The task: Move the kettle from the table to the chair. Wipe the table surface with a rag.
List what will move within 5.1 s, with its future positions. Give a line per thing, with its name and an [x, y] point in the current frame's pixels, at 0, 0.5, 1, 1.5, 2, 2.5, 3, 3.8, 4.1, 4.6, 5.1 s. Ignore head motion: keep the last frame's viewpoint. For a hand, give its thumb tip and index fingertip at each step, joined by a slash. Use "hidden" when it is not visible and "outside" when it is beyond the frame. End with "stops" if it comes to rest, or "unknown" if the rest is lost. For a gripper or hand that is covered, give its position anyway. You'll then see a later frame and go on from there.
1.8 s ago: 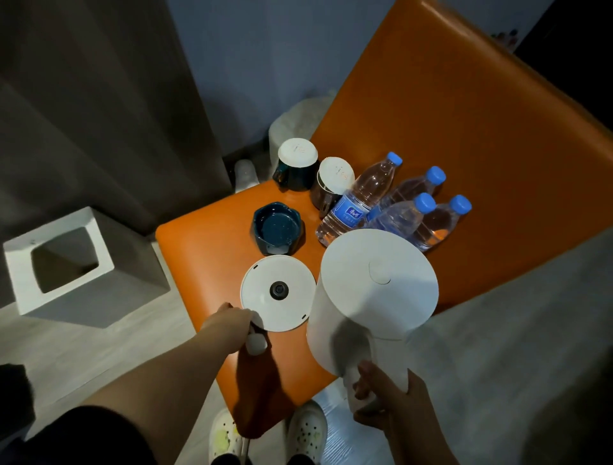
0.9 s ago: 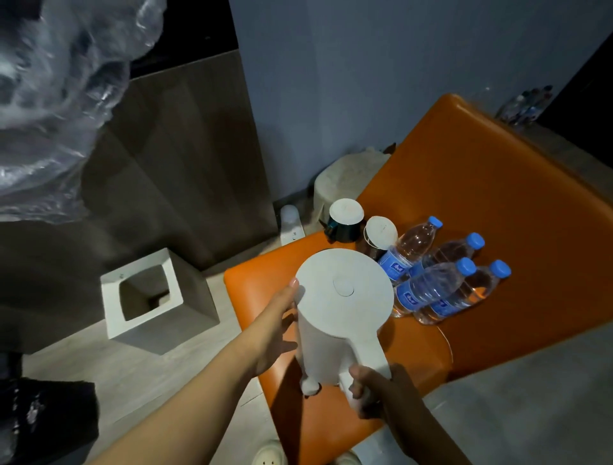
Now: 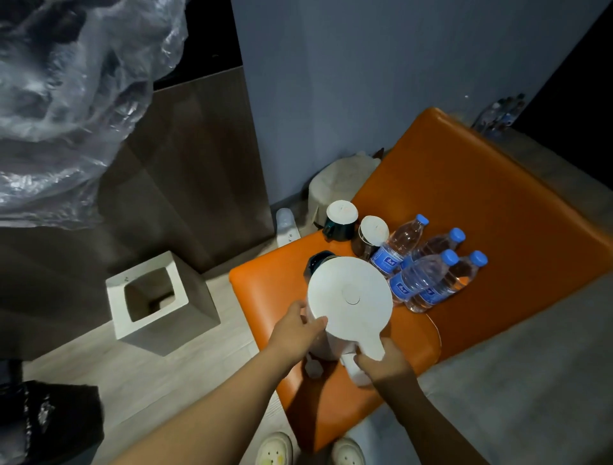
left hand: [325, 311]/[308, 295] [271, 354]/[271, 340] [195, 439]/[199, 415] outside outside outside outside outside outside outside outside
right hand: [353, 352]/[364, 346] [326, 368]/[327, 362] [252, 444]/[252, 433] outside outside outside outside outside outside outside outside

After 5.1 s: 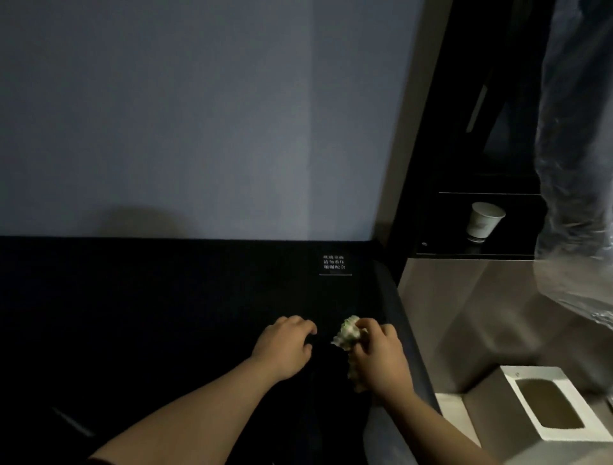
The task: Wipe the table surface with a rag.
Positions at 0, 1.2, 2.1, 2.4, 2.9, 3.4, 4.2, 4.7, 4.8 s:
pale yellow-green checked rag: [351, 338] [359, 247] [349, 248] [377, 261] [338, 258] [303, 249] [325, 264] [367, 270] [369, 274]
left hand: [312, 338]/[320, 323] [323, 278]/[311, 251] [310, 279]/[303, 249] [308, 279]/[302, 250] [306, 277]/[300, 249] [274, 274]/[271, 249] [276, 265]/[271, 252] [301, 292]/[301, 275] [298, 292]/[298, 274]
right hand: [355, 338]/[355, 318] [345, 247]/[348, 240] [335, 251]/[342, 241] [363, 260]/[371, 261] [321, 258]/[326, 254] [295, 252]/[294, 238] [316, 273]/[318, 267] [352, 272]/[361, 261] [348, 282]/[355, 266]

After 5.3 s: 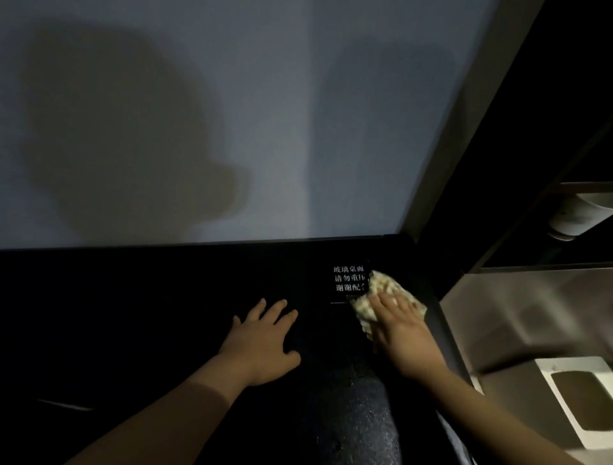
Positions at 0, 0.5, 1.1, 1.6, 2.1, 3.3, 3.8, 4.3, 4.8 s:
pale yellow-green checked rag: [387, 301] [403, 334] [415, 300] [413, 327] [341, 353] [281, 333] [375, 363] [412, 293] [431, 340]
left hand: [298, 349]/[297, 303] [300, 351]/[297, 303] [304, 359]/[294, 303] [295, 416]/[274, 330] [280, 418]/[263, 331] [253, 409]/[244, 315] [329, 452]/[326, 352] [314, 444]/[308, 337] [314, 439]/[307, 341]
right hand: [367, 315]/[369, 283] [385, 346]/[387, 332] [393, 310]/[403, 283] [389, 333]/[403, 309] [321, 396]/[321, 356] [267, 368]/[262, 338] [363, 395]/[357, 363] [394, 304]/[398, 275] [416, 364]/[412, 328]

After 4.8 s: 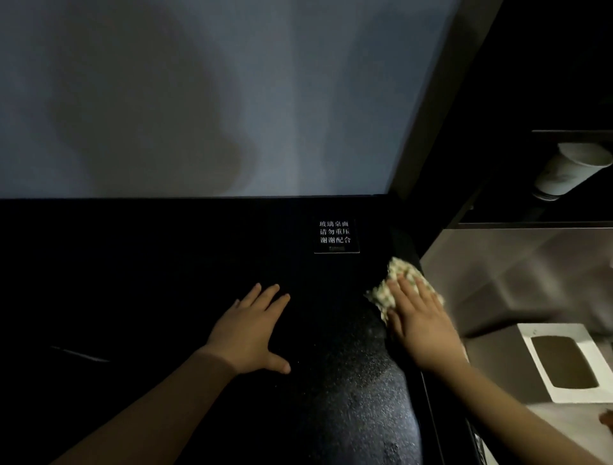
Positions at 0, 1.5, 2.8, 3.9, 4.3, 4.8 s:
pale yellow-green checked rag: [404, 288] [415, 388] [353, 319] [426, 416] [435, 459] outside
left hand: [290, 364]/[289, 284] [272, 439]/[266, 364] [231, 399]/[237, 356] [290, 414]/[289, 365] [296, 434]/[297, 384] outside/[312, 427]
right hand: [387, 306]/[389, 278] [375, 392]/[403, 352] [326, 329]/[333, 297] [406, 463]/[395, 412] outside/[396, 441] outside

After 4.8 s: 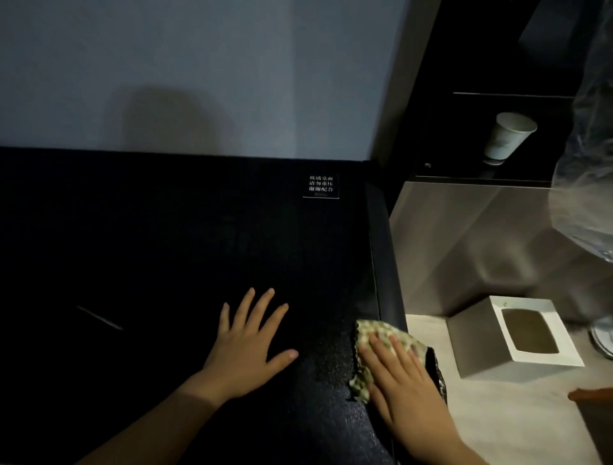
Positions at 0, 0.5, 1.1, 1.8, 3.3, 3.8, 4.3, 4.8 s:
pale yellow-green checked rag: [386, 352] [389, 404] [311, 417] [385, 414] [231, 408] [226, 388] [289, 304] [311, 248]
left hand: [298, 353]/[287, 296] [250, 450]/[254, 353] outside/[228, 387] [218, 440]/[227, 379] [190, 352]/[206, 327] [188, 343]/[202, 322] [192, 335]/[202, 303] [200, 302]/[213, 277]
right hand: [366, 369]/[361, 348] [370, 426]/[370, 382] [277, 442]/[296, 407] [364, 431]/[381, 404] [211, 459]/[206, 411] [219, 429]/[218, 381] [269, 324]/[275, 287] [291, 257]/[299, 235]

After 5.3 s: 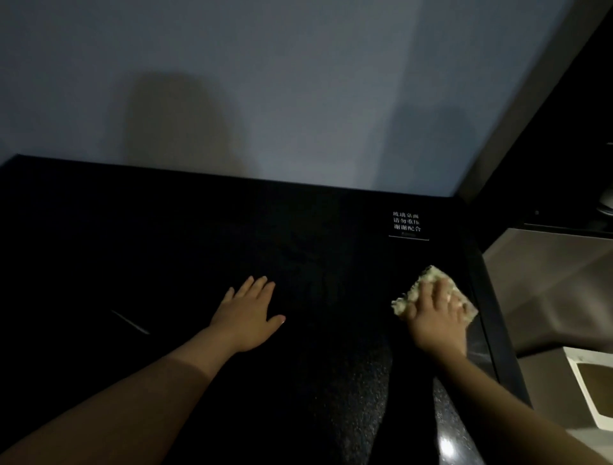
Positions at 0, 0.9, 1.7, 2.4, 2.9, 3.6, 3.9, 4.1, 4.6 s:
pale yellow-green checked rag: [435, 297] [385, 248] [389, 205] [333, 195] [390, 200] [316, 247] [336, 222] [345, 227] [374, 236]
left hand: [284, 313]/[273, 276] [288, 256]/[283, 239] [292, 237]/[285, 216] [287, 227]/[282, 209] [283, 233]/[280, 210] [290, 238]/[285, 217] [288, 240]/[287, 223] [283, 249]/[286, 229] [283, 259]/[286, 237]
right hand: [412, 294]/[429, 271] [359, 253]/[371, 232] [370, 207]/[383, 191] [315, 201]/[327, 183] [368, 201]/[385, 189] [321, 270]/[306, 245] [321, 239]/[323, 219] [345, 245]/[335, 224] [356, 247]/[369, 237]

